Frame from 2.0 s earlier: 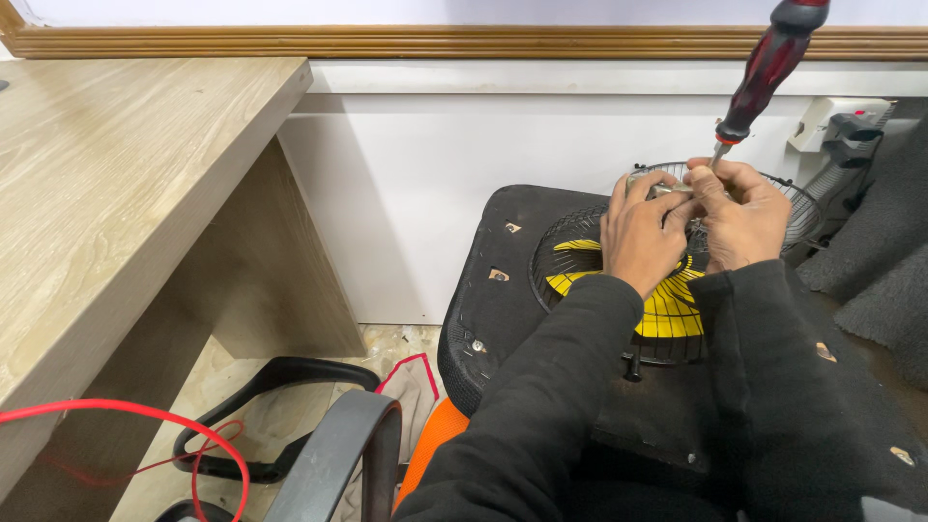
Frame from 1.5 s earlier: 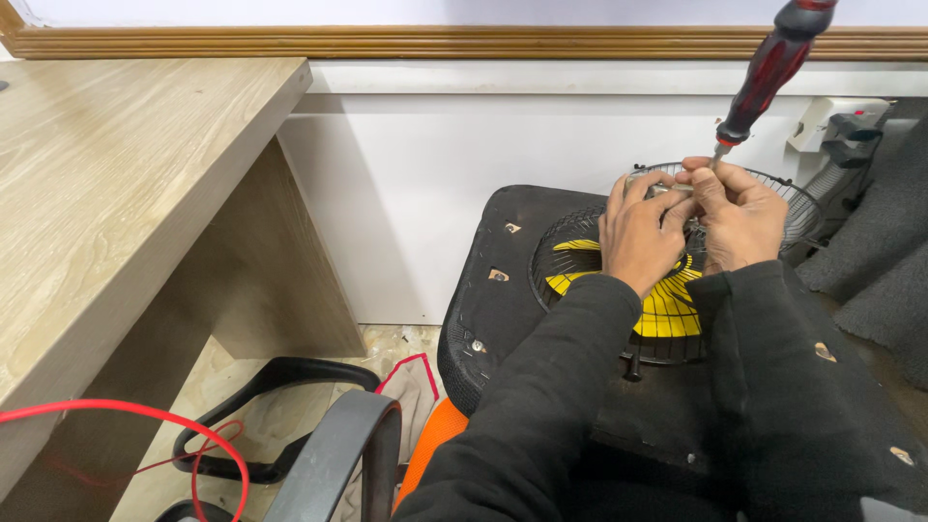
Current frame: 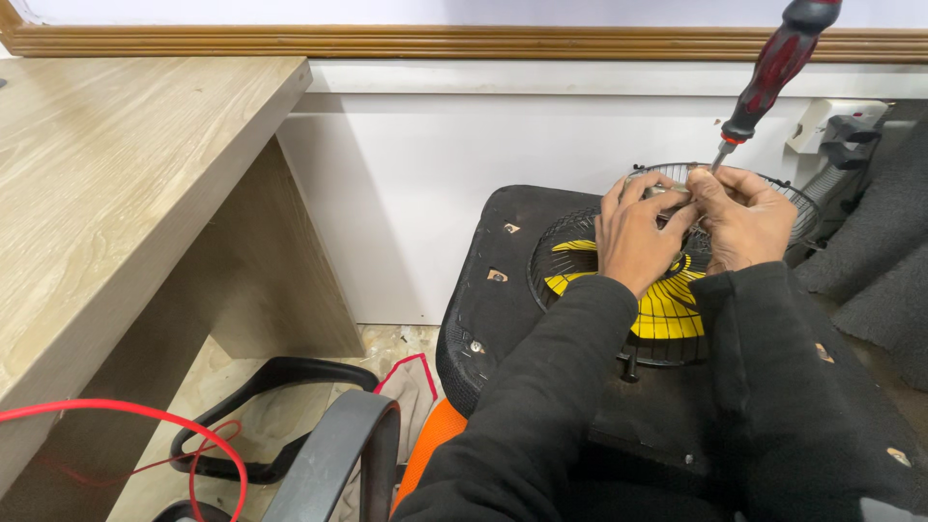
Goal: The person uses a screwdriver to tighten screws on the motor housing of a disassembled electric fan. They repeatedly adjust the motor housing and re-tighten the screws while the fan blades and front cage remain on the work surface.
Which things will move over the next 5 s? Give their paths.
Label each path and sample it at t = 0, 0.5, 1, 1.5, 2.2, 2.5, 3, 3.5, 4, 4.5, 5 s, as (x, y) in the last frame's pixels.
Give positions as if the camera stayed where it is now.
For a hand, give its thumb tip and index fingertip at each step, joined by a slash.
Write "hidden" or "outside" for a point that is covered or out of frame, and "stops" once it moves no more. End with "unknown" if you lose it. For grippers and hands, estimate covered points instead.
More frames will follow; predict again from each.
red and black screwdriver: (750, 109) (753, 111) (748, 111) (753, 111) (767, 115) (753, 115) (757, 114) (764, 115) (731, 114) (746, 114) (749, 115)

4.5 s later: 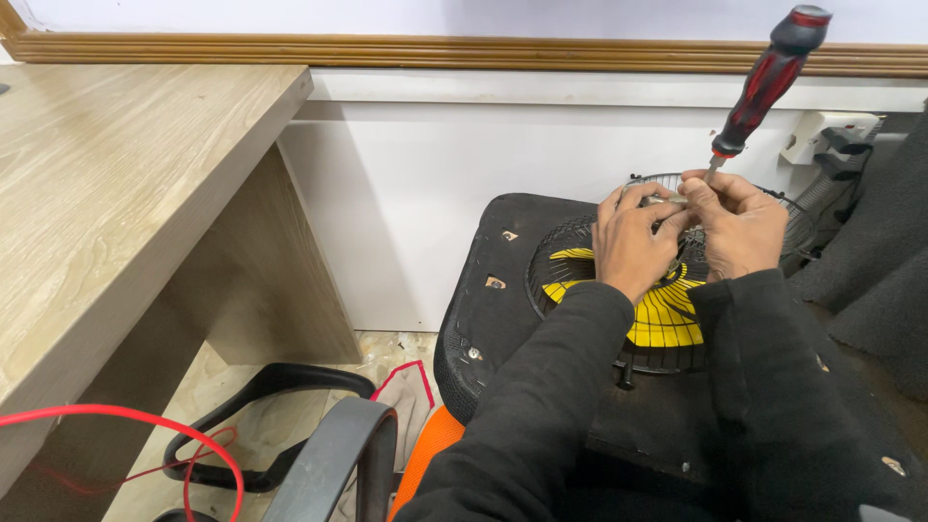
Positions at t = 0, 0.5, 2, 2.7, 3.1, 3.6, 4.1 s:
red and black screwdriver: (741, 123) (743, 124) (857, 220) (776, 226) (796, 219) (768, 224) (784, 224)
left hand: (688, 218)/(687, 209) (692, 220)/(689, 213) (617, 203)/(624, 193) (679, 197)/(612, 181) (671, 255)/(619, 183) (658, 252)/(622, 184) (666, 242)/(628, 186)
right hand: (689, 186)/(689, 176) (695, 185)/(692, 178) (829, 253)/(811, 259) (783, 252)/(761, 265) (801, 254)/(776, 263) (779, 251)/(757, 266) (791, 253)/(769, 262)

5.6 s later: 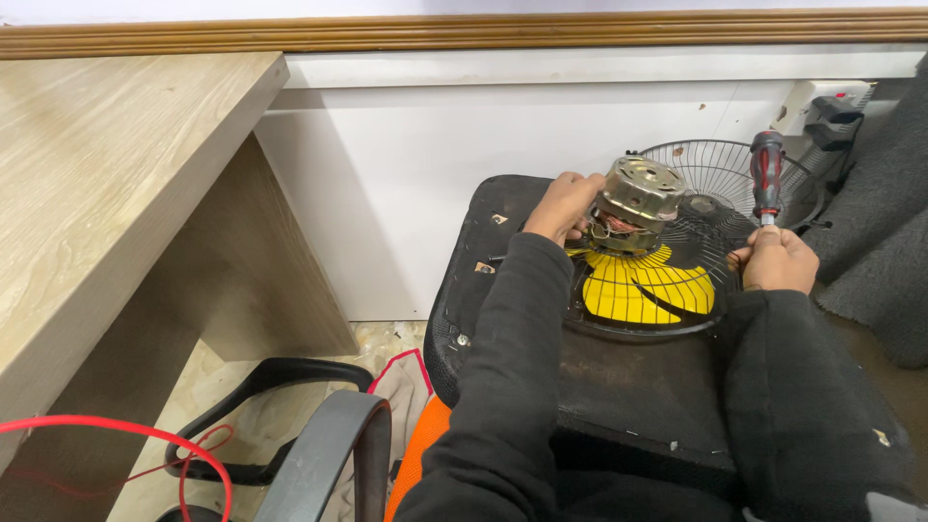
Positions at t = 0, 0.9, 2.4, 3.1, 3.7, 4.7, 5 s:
red and black screwdriver: (767, 202) (796, 146) (760, 122) (740, 118) (731, 115) stops
left hand: (601, 180)/(592, 191) (664, 193)/(667, 190) (696, 211)/(689, 198) (689, 209)/(678, 195) stops
right hand: (769, 229)/(751, 238) (726, 169)/(714, 178) (711, 168)/(708, 169) (698, 171)/(701, 164) (693, 168)/(689, 164) stops

